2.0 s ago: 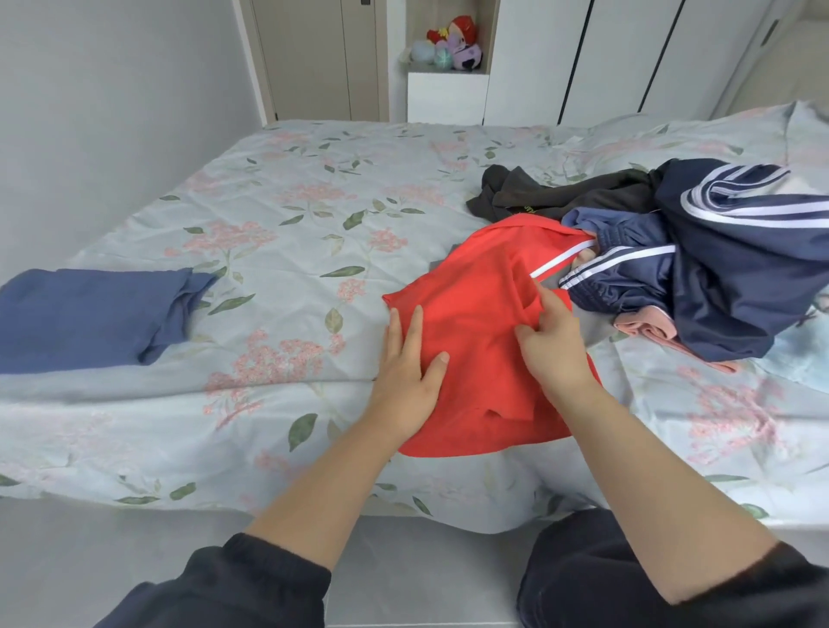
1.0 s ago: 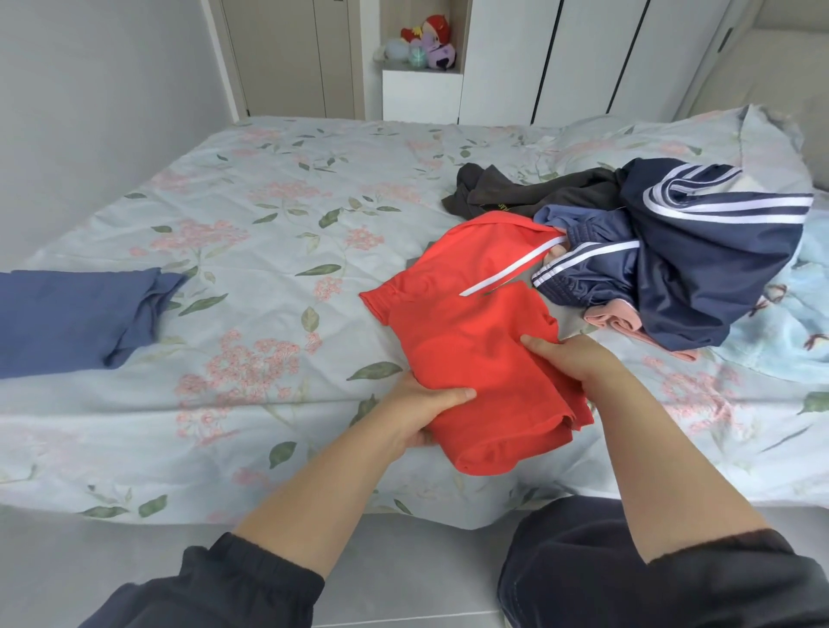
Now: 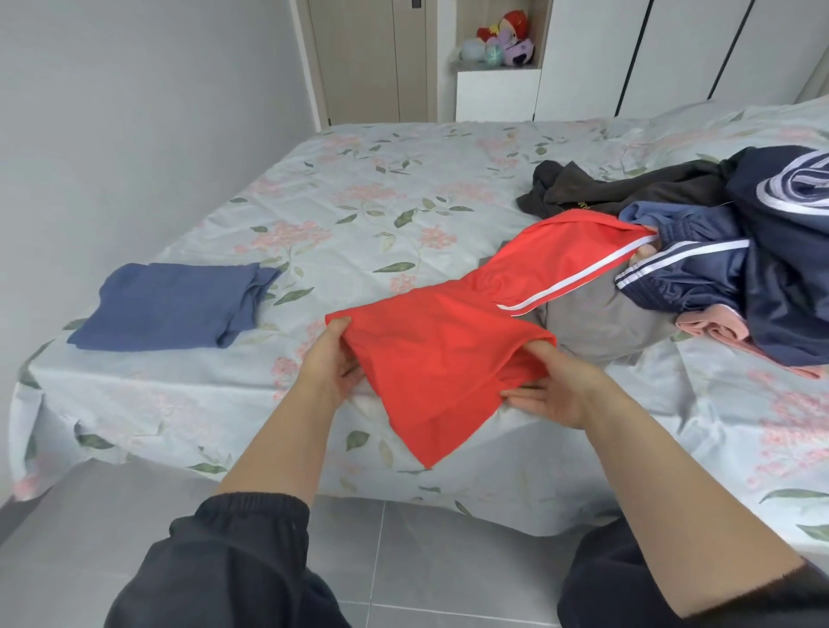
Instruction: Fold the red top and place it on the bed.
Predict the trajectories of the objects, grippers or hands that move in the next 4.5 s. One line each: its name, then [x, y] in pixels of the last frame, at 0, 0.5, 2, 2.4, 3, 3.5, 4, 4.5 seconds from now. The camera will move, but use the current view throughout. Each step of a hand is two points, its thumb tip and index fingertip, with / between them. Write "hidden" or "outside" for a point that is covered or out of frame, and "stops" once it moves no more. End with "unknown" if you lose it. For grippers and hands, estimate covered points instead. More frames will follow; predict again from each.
plain red top: [438, 356] [439, 352] [437, 346] [442, 345] [409, 289] [147, 153] [143, 291] [156, 296]
left hand: [355, 321]/[365, 330] [387, 342]/[384, 325] [382, 337]/[365, 357] [401, 350]/[392, 354] [344, 297]/[354, 301] [70, 151]/[95, 141] [88, 331]/[76, 325] [281, 295]/[265, 243]
right hand: [511, 341]/[511, 357] [528, 347]/[521, 339] [514, 349]/[533, 361] [519, 364]/[511, 354] [482, 278]/[466, 260] [254, 165]/[242, 137] [195, 333]/[188, 325] [334, 293]/[350, 258]

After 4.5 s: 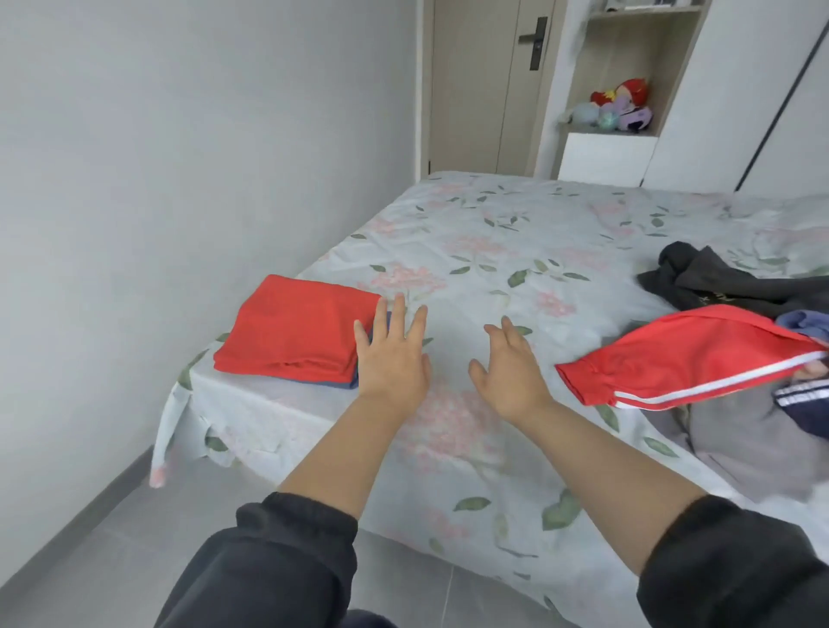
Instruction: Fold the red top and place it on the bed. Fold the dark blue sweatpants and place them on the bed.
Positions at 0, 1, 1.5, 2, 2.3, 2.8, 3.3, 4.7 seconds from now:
dark blue sweatpants with white stripes: [808, 404] [808, 404] outside outside [625, 408] [612, 432] [625, 444] outside
left hand: [421, 351]/[416, 301] [700, 453]/[690, 399] [753, 471]/[742, 414] [635, 387]/[612, 341] [452, 341]/[453, 333] [592, 446]/[571, 384] [593, 436]/[583, 379] outside
right hand: [472, 359]/[488, 324] [772, 462]/[815, 426] outside outside [599, 300]/[633, 238] [627, 429]/[685, 379] [708, 467]/[688, 454] outside

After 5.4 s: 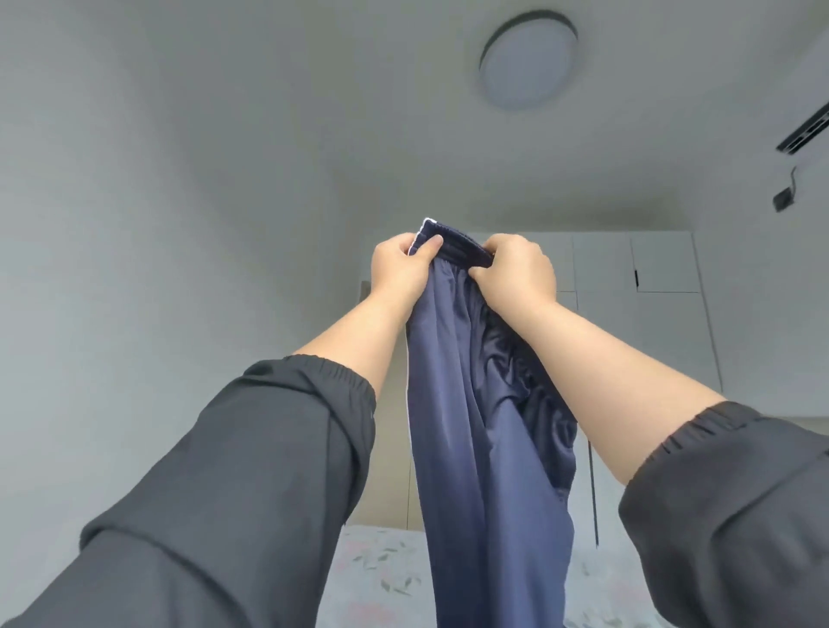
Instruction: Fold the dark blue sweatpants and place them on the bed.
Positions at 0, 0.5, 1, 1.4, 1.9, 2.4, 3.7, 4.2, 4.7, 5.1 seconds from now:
dark blue sweatpants with white stripes: [486, 434] [427, 436] [458, 342] [430, 534] outside outside outside outside outside outside
left hand: [435, 238]/[429, 261] [339, 222]/[349, 244] [365, 130]/[386, 157] [350, 335]/[335, 348] [353, 584]/[342, 598] outside outside outside outside outside
right hand: [478, 267]/[481, 265] [513, 244]/[527, 252] [532, 121]/[543, 150] [502, 360]/[513, 339] [483, 603]/[506, 602] outside outside outside outside outside

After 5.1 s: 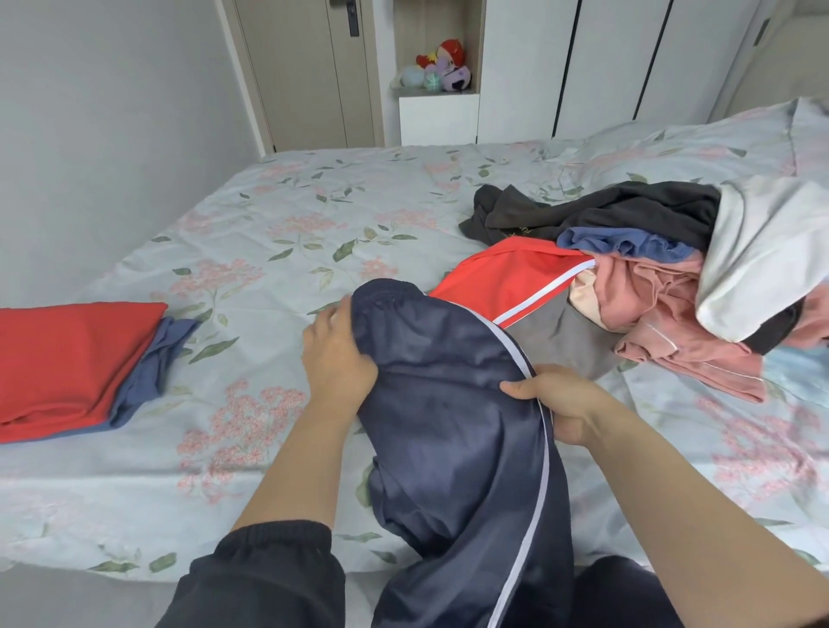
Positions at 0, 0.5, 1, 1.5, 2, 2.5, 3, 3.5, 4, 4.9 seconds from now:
dark blue sweatpants with white stripes: [466, 447] [498, 400] [473, 331] [486, 126] [428, 405] [393, 425] [379, 427] [393, 423] [413, 432] [451, 418]
left hand: [356, 352]/[343, 295] [426, 299]/[461, 265] outside outside [254, 313]/[270, 230] [425, 400]/[409, 371] [434, 368]/[437, 359] [540, 435]/[533, 360] [540, 397]/[540, 372] [571, 365]/[579, 362]
right hand: [496, 391]/[486, 380] [489, 255]/[491, 241] [538, 291]/[524, 288] outside [499, 262]/[495, 190] [550, 381]/[567, 349] [540, 396]/[549, 412] [654, 418]/[669, 416] [728, 412]/[758, 398] [817, 393]/outside

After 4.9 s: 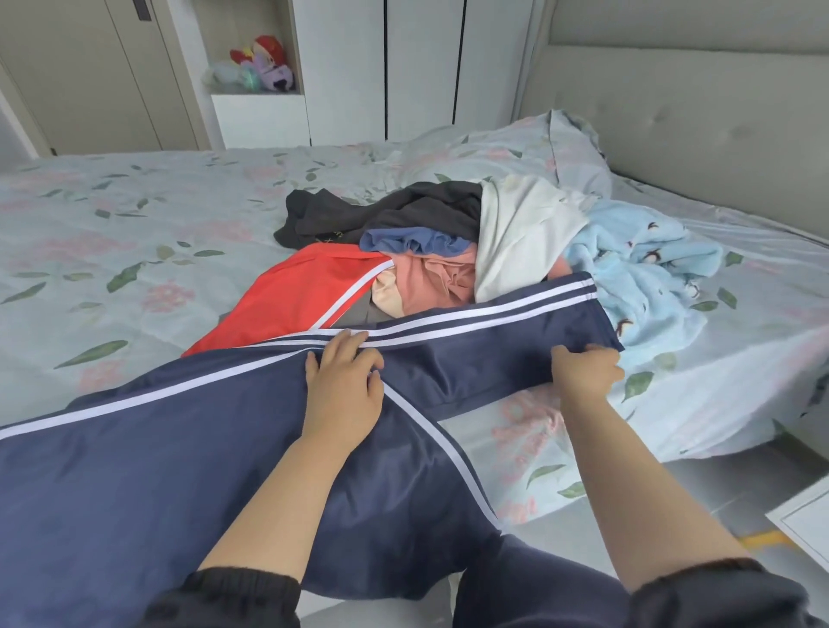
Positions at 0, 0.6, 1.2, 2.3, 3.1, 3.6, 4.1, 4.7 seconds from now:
dark blue sweatpants with white stripes: [266, 453] [327, 430] [361, 414] [219, 467] [274, 452] [292, 403] [284, 414] [289, 396]
left hand: [372, 370]/[381, 366] [380, 319]/[374, 275] [446, 318]/[461, 296] [328, 416]/[323, 374] [273, 370]/[259, 334] [261, 312]/[261, 293] [365, 373]/[361, 321] [386, 384]/[392, 345]
right hand: [564, 353]/[588, 351] [583, 363]/[606, 341] [577, 312]/[570, 287] [420, 427]/[447, 432] [462, 376]/[465, 389] [456, 286]/[467, 274] [544, 368]/[544, 379] [558, 303]/[608, 257]

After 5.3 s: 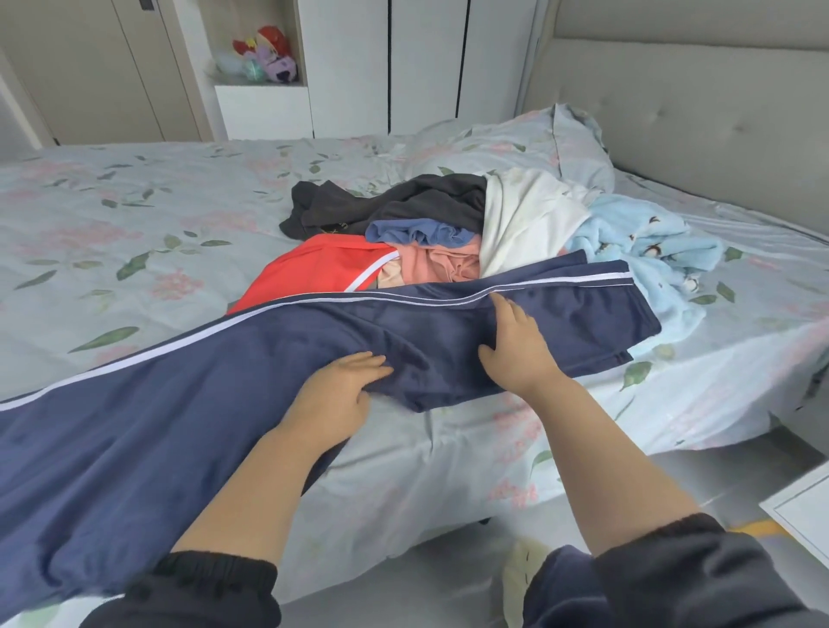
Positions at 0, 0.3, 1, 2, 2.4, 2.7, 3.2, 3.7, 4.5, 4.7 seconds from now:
dark blue sweatpants with white stripes: [272, 388] [265, 386] [320, 365] [357, 375] [355, 386] [308, 403] [308, 403] [308, 403] [257, 433] [281, 419]
left hand: [358, 386]/[388, 357] [365, 387]/[357, 397] [411, 334]/[400, 295] [509, 354]/[507, 320] [532, 374]/[528, 338] [444, 358]/[445, 329] [273, 418]/[263, 381] outside outside outside
right hand: [484, 343]/[496, 295] [533, 328]/[563, 303] [535, 305]/[557, 271] [648, 306]/[647, 301] [651, 333]/[702, 310] [544, 302]/[535, 293] [321, 391]/[334, 353] [136, 465]/[151, 412] [142, 438]/[155, 407] [177, 411]/[185, 390]

